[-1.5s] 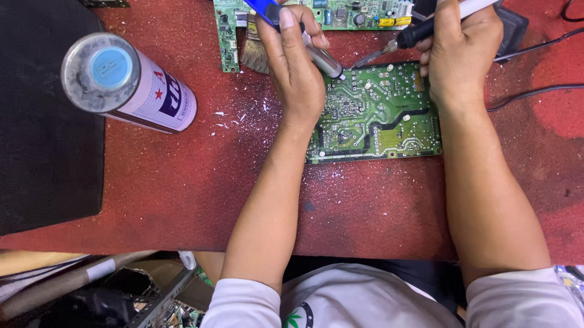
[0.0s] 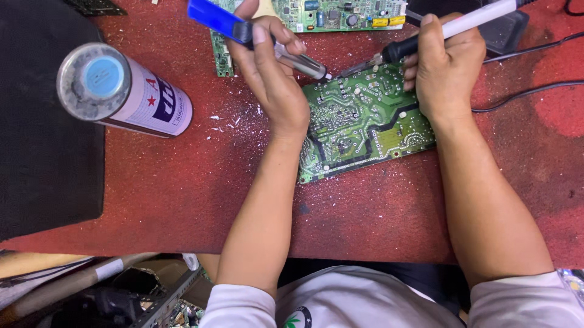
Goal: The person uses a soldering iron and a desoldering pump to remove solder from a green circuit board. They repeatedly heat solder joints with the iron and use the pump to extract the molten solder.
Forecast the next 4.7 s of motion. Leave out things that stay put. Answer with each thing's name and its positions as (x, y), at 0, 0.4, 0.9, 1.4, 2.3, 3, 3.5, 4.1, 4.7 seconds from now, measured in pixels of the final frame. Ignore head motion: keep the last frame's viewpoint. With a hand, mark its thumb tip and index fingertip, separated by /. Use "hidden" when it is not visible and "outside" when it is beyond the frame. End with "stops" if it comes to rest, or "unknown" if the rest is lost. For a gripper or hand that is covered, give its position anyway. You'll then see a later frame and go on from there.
blue and silver desoldering pump: (259, 40) (267, 39) (271, 40) (362, 31) (223, 39) (212, 49) (237, 41) (264, 29) (270, 39)
soldering iron with white handle: (433, 36) (433, 37) (434, 38) (458, 33) (454, 61) (449, 57) (460, 51) (514, 51) (455, 63)
left hand: (258, 33)/(252, 5) (270, 34)/(264, 6) (274, 35)/(269, 7) (377, 42)/(369, 3) (208, 34)/(232, 22) (177, 41)/(210, 37) (213, 33)/(229, 23) (270, 17)/outside (281, 25)/(268, 1)
right hand: (430, 14)/(424, 36) (431, 17)/(421, 45) (433, 17)/(416, 53) (470, 10)/(451, 31) (459, 41)/(437, 65) (451, 37)/(422, 60) (456, 33)/(447, 45) (519, 24)/(510, 49) (439, 44)/(434, 66)

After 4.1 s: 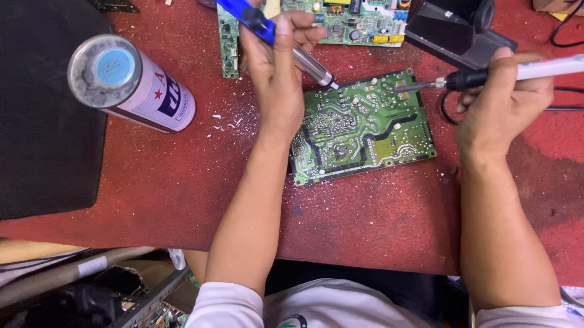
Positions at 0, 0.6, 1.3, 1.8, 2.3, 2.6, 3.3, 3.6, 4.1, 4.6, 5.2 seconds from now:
blue and silver desoldering pump: (273, 35) (278, 45) (245, 49) (217, 64) stops
soldering iron with white handle: (502, 74) (448, 81) (459, 80) (474, 73) (471, 73) (481, 70) (481, 70) (481, 69) (480, 70) (471, 72) (493, 69)
left hand: (280, 24)/(270, 0) (289, 33)/(279, 10) (249, 31)/(245, 24) (220, 50)/(218, 29) (224, 50)/(221, 30) (221, 51)/(220, 30) (226, 51)/(225, 31) stops
right hand: (507, 50)/(498, 72) (434, 63)/(429, 83) (449, 60)/(450, 77) (467, 55)/(465, 69) (463, 55)/(462, 70) (475, 52)/(471, 69) (478, 50)/(476, 62) (476, 48)/(478, 61) (476, 49)/(472, 62) (464, 53)/(458, 72) (485, 51)/(478, 74)

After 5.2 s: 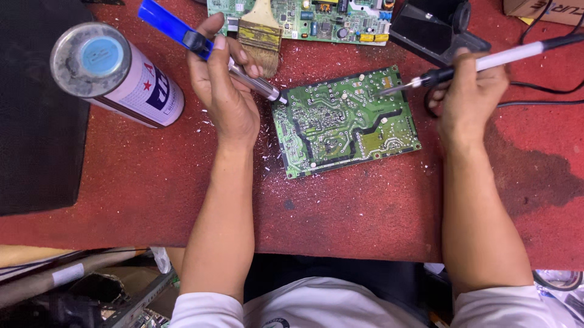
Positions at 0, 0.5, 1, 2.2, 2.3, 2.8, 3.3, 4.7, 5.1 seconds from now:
blue and silver desoldering pump: (214, 52) (212, 53) (211, 53) (214, 54) (213, 53) (214, 54) (213, 54) (225, 54) (228, 55)
soldering iron with white handle: (471, 67) (458, 70) (476, 67) (461, 66) (470, 62) (471, 63) (466, 62) (489, 60) (491, 60)
left hand: (220, 42)/(219, 21) (218, 41)/(218, 21) (217, 42)/(217, 21) (220, 42)/(222, 23) (219, 42)/(220, 21) (220, 42)/(221, 22) (219, 43)/(219, 21) (236, 43)/(235, 22) (242, 44)/(238, 25)
right hand: (464, 50)/(457, 72) (449, 55)/(448, 70) (469, 50)/(464, 68) (457, 47)/(454, 61) (468, 45)/(464, 56) (468, 44)/(461, 58) (464, 43)/(459, 55) (488, 42)/(479, 60) (486, 47)/(479, 57)

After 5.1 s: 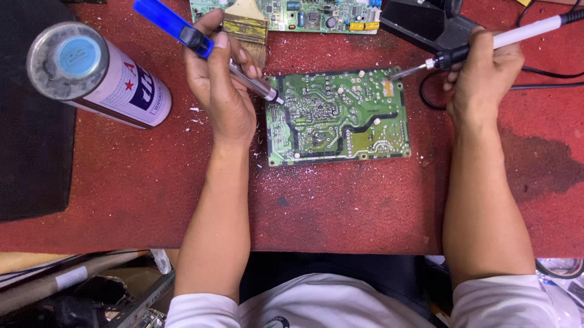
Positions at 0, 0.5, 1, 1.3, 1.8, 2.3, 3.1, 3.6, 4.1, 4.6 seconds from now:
soldering iron with white handle: (485, 45) (491, 42) (488, 43) (489, 41) (480, 41) (488, 39) (473, 41) (492, 42) (484, 44) (493, 43)
left hand: (221, 38)/(217, 19) (236, 42)/(228, 19) stops
right hand: (480, 32)/(473, 42) (487, 25)/(482, 39) (479, 29)/(470, 42) (481, 26)/(473, 43) (472, 28)/(466, 50) (484, 22)/(478, 41) (469, 24)/(458, 49) (492, 25)/(484, 37) (483, 25)/(476, 47) (495, 24)/(486, 41)

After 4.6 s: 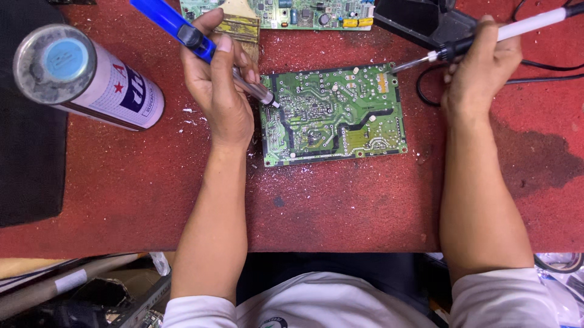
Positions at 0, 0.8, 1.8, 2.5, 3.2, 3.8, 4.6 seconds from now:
blue and silver desoldering pump: (205, 48) (204, 48) (205, 48) (207, 49) (207, 49) (182, 47) (194, 50)
soldering iron with white handle: (489, 37) (476, 38) (464, 40) (467, 38) (466, 39) (477, 40) (414, 56)
left hand: (224, 41)/(217, 18) (225, 41)/(215, 16) (225, 41)/(216, 17) (227, 42)/(217, 18) (227, 41)/(217, 17) (198, 39)/(191, 17) (209, 40)/(204, 24)
right hand: (491, 18)/(482, 35) (474, 19)/(466, 43) (462, 21)/(455, 43) (469, 18)/(459, 33) (466, 20)/(458, 32) (478, 20)/(469, 40) (403, 40)/(403, 62)

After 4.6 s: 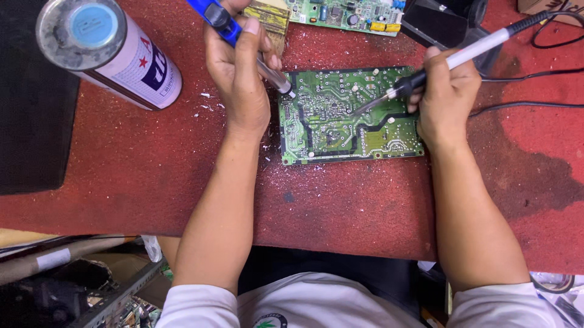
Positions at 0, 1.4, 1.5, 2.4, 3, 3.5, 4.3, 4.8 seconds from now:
soldering iron with white handle: (441, 67) (472, 64) (451, 72) (437, 76) (452, 65) (430, 73) (452, 66) (452, 67)
right hand: (432, 50)/(429, 71) (461, 47)/(454, 72) (430, 65)/(432, 75) (418, 67)/(420, 82) (442, 46)/(440, 66) (419, 57)/(420, 71) (442, 46)/(438, 66) (441, 49)/(435, 67)

